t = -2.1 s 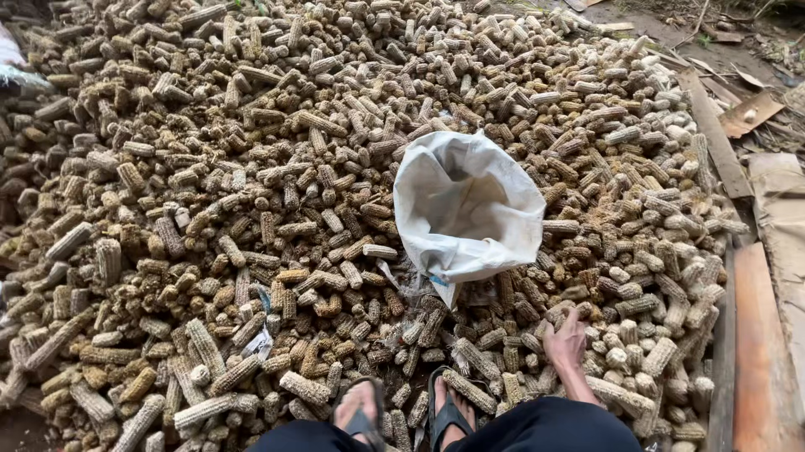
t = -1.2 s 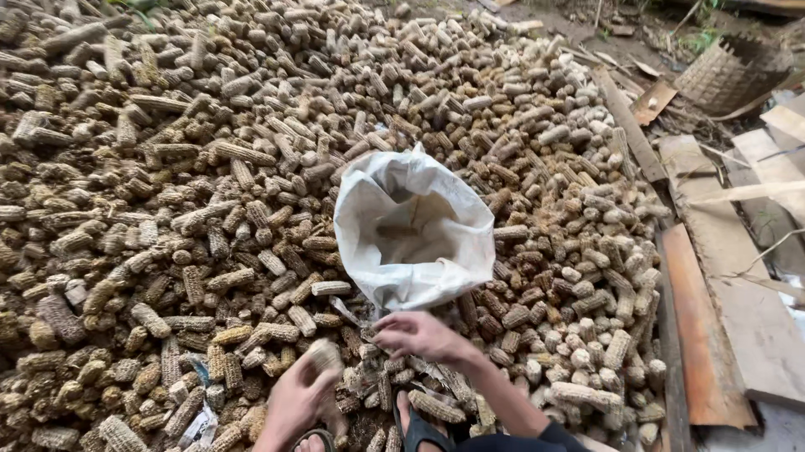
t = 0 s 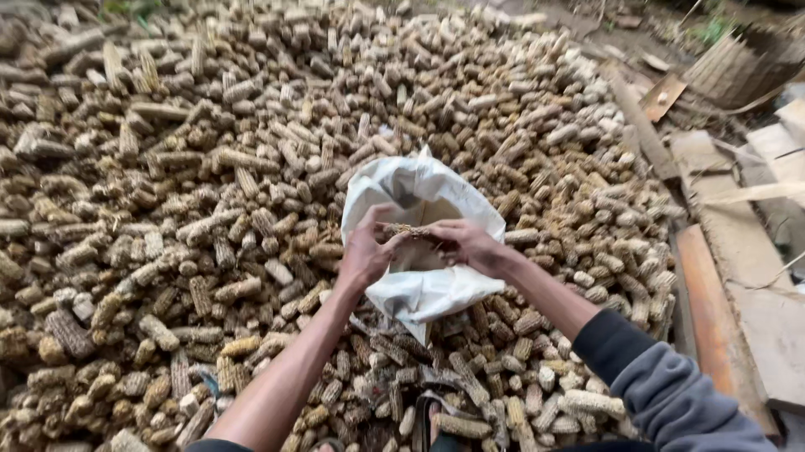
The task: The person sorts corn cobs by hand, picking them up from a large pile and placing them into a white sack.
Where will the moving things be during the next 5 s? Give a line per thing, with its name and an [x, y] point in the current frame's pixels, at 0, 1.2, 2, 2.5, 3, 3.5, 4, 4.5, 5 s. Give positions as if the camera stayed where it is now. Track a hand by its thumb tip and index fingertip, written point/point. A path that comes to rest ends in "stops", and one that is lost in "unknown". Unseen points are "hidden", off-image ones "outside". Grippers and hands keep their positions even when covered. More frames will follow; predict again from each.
brown corn cob: hidden hidden hidden hidden [284, 296] [327, 264] [350, 266] [377, 277] hidden
grey-brown corn cob: hidden hidden hidden hidden hidden [353, 309] [409, 243] hidden hidden
right hand: [430, 228]/[424, 234] [391, 235]/[391, 240] [380, 247]/[378, 232] [415, 244]/[417, 237] [381, 304]/[381, 287] [358, 327]/[361, 323] [420, 242]/[428, 235] [391, 272]/[388, 260] [443, 245]/[444, 245]

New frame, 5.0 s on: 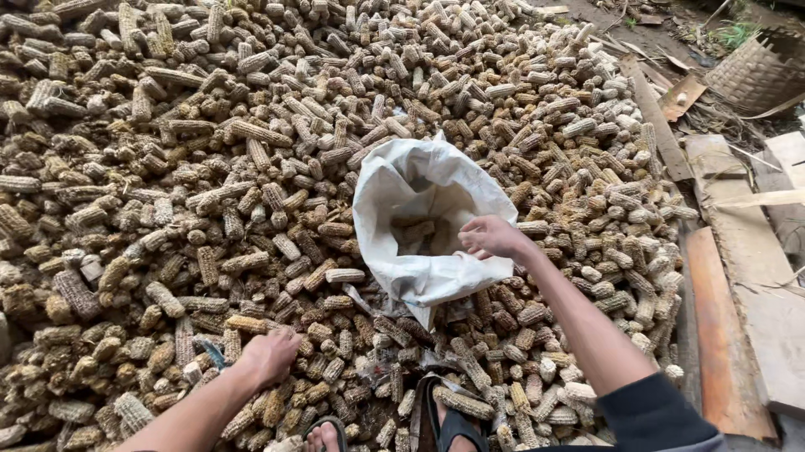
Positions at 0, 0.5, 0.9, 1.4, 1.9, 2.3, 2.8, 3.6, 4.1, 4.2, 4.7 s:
white corn cob: [345, 275] [345, 275] [343, 274] [341, 281] [419, 242] hidden hidden hidden hidden hidden hidden
small brown corn cob: hidden hidden hidden hidden [348, 310] [349, 264] [385, 267] hidden hidden hidden hidden
left hand: [271, 355]/[294, 334] [339, 287]/[357, 274] [334, 283]/[343, 275] [353, 284]/[351, 286] [363, 330]/[348, 315] [370, 272]/[355, 269] [384, 250]/[362, 257] [340, 333]/[334, 342] [351, 349]/[342, 352] [352, 346]/[344, 349] [358, 348]/[349, 349]
right hand: [459, 237]/[459, 236] [422, 242]/[421, 240] [389, 258]/[386, 258] [363, 293]/[361, 286] [428, 262]/[436, 255] [437, 242]/[437, 233] [382, 291]/[385, 289] [579, 265]/[577, 268] [558, 319]/[528, 298] [555, 317]/[528, 302] [528, 251]/[528, 240]

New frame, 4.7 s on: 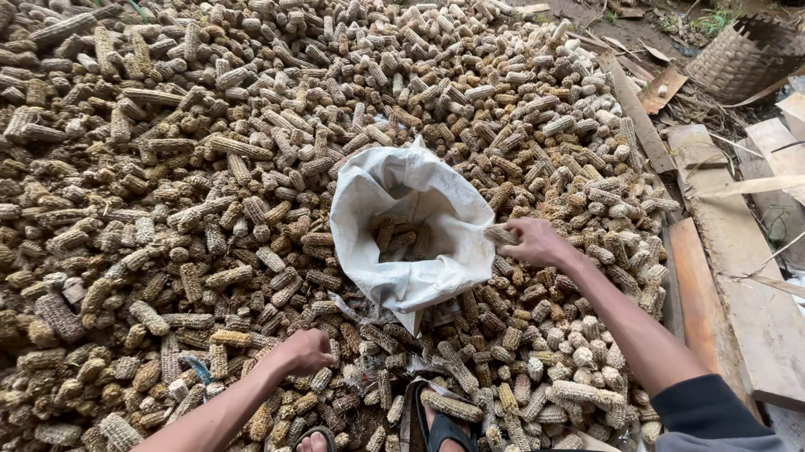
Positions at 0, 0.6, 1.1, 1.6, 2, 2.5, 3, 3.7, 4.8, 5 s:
short yellowish corn cobs: hidden hidden hidden hidden [552, 318] [465, 220] hidden hidden hidden hidden
long tan corn cob: [450, 406] [450, 406] [450, 406] [450, 406] [450, 406] [450, 406] [441, 399] [441, 378] hidden hidden
left hand: [338, 359]/[330, 360] [331, 364]/[325, 362] [336, 373]/[331, 370] [333, 371]/[331, 365] [338, 369]/[336, 361] [341, 377]/[336, 373] [325, 386]/[321, 379] [335, 377]/[335, 373] unknown
right hand: [502, 252]/[503, 241] [542, 278]/[542, 279] [547, 343]/[549, 296] [564, 332]/[542, 299] [556, 331]/[552, 317] [491, 235]/[484, 219] [435, 415]/[432, 352] [437, 395]/[432, 340] [401, 446]/[383, 422] [397, 443]/[399, 429]

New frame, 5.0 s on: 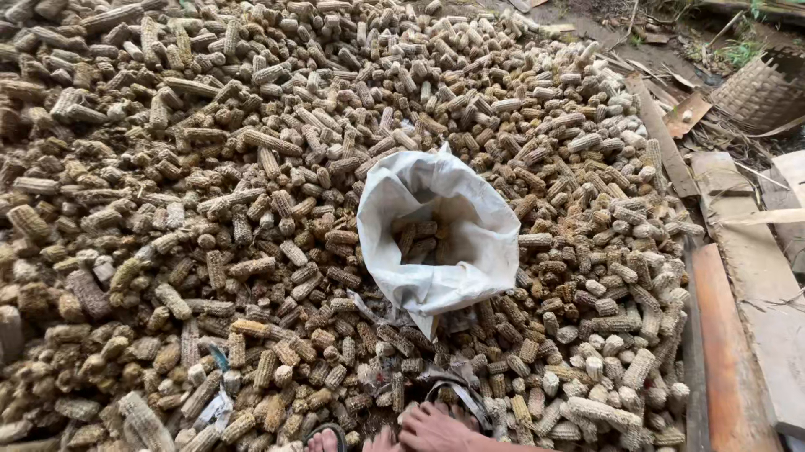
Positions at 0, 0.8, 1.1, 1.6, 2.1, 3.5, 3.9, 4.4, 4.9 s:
long tan corn cob: hidden [461, 226] [442, 229] stops
left hand: outside/[399, 446] [310, 370]/[278, 335] [267, 378]/[278, 351] [297, 369]/[300, 333] [298, 354]/[316, 329] [480, 265]/[465, 243] [409, 357]/[404, 342] [354, 354]/[351, 344] [326, 344]/[320, 346]
right hand: [403, 447]/[405, 433] [449, 230]/[461, 218] [385, 337]/[379, 316] [380, 357]/[370, 329] [387, 360]/[372, 333] [614, 301]/[651, 299] [594, 311]/[637, 295] [620, 302]/[669, 299] [622, 298]/[667, 310]

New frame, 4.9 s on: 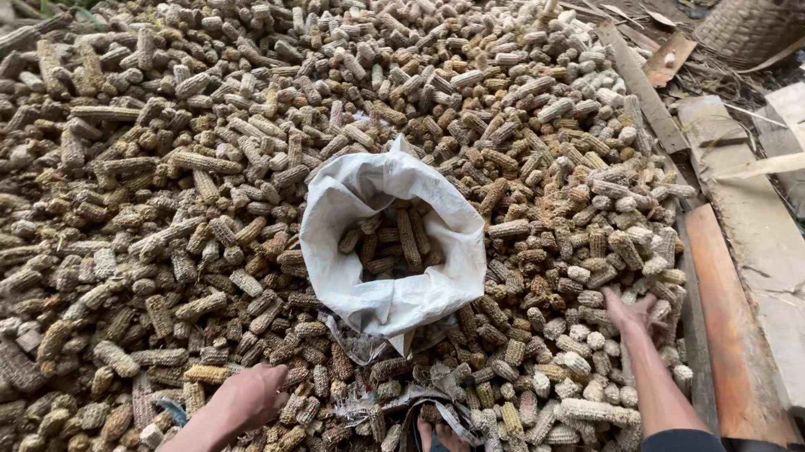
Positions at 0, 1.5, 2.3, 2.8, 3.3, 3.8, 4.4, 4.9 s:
handful of pale corn cobs: [629, 296] [396, 234] hidden hidden hidden hidden hidden hidden
handful of brown corn cobs: hidden hidden hidden [474, 315] [485, 329] [455, 251] hidden hidden
handful of brown corn cobs: hidden hidden hidden hidden [287, 393] [354, 251] hidden hidden
left hand: [281, 391]/[276, 393] [352, 337]/[345, 336] [335, 419]/[308, 369] [313, 419]/[313, 382] [294, 407]/[301, 392] [357, 256]/[350, 217] [308, 348]/[312, 349] outside/[258, 418]
right hand: [605, 293]/[656, 299] [416, 213]/[410, 216] [472, 348]/[492, 321] [454, 332]/[479, 313] [476, 335]/[483, 325] [458, 264]/[461, 241] [506, 375]/[481, 350] [494, 338]/[503, 321]

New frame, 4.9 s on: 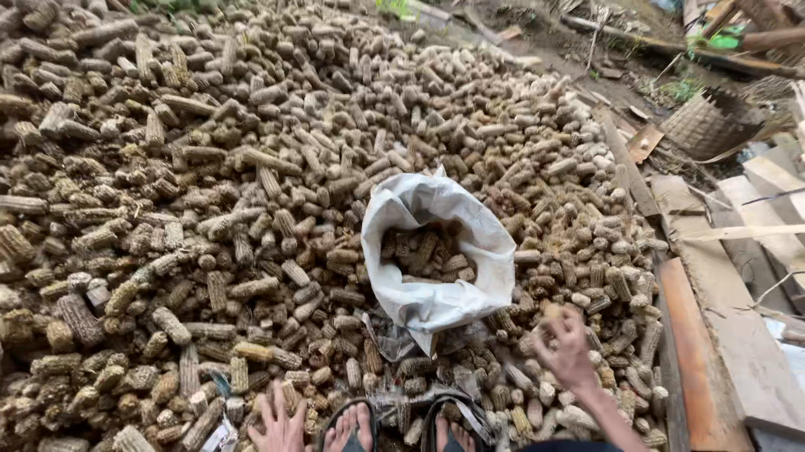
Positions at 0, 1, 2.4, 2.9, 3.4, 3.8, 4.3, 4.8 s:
handful of short corn cobs: hidden [517, 404] [469, 259] hidden hidden hidden hidden hidden
golden brown corn cob: hidden hidden hidden [327, 240] [388, 234] [452, 241] stops
pale pinkish corn cob: [527, 256] [527, 256] [527, 256] [527, 256] [527, 256] [525, 252] [549, 235] [443, 268]
left hand: [308, 441]/[300, 399] [274, 428]/[281, 409] [327, 332]/[327, 320] [332, 259]/[344, 249] [385, 247]/[381, 231] [435, 249]/[445, 247] [397, 258]/[403, 255] [400, 254]/[360, 250]
right hand: [533, 335]/[541, 323] [491, 430]/[492, 400] [464, 267]/[460, 252] [394, 272]/[391, 269] [436, 256]/[437, 255] [535, 255]/[535, 253] [543, 250]/[553, 246] [534, 278]/[539, 280]

